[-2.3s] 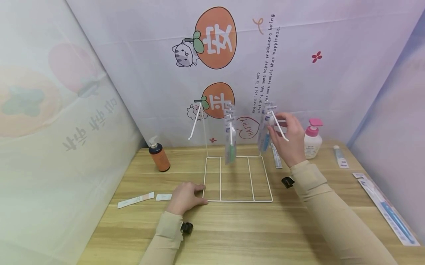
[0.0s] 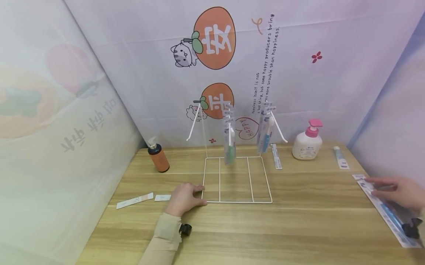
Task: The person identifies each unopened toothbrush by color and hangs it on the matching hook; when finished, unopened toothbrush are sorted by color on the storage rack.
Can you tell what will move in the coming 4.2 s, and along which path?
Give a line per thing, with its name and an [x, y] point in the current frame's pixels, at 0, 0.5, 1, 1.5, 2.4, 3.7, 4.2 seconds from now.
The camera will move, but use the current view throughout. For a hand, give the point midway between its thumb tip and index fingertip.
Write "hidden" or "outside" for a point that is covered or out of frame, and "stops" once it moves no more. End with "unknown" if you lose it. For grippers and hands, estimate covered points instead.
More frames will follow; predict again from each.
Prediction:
blue toothbrush in packaging: [384, 208] [383, 206] [385, 205] [380, 203] [333, 176] [281, 158] [272, 145]
right hand: [371, 188] [369, 188] [371, 186] [368, 180] [323, 153] [283, 144] [279, 133]

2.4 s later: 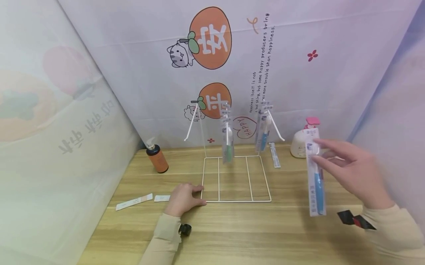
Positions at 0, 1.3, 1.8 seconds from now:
blue toothbrush in packaging: [315, 172] [274, 155] [266, 144]
right hand: [320, 151] [280, 143] [276, 131]

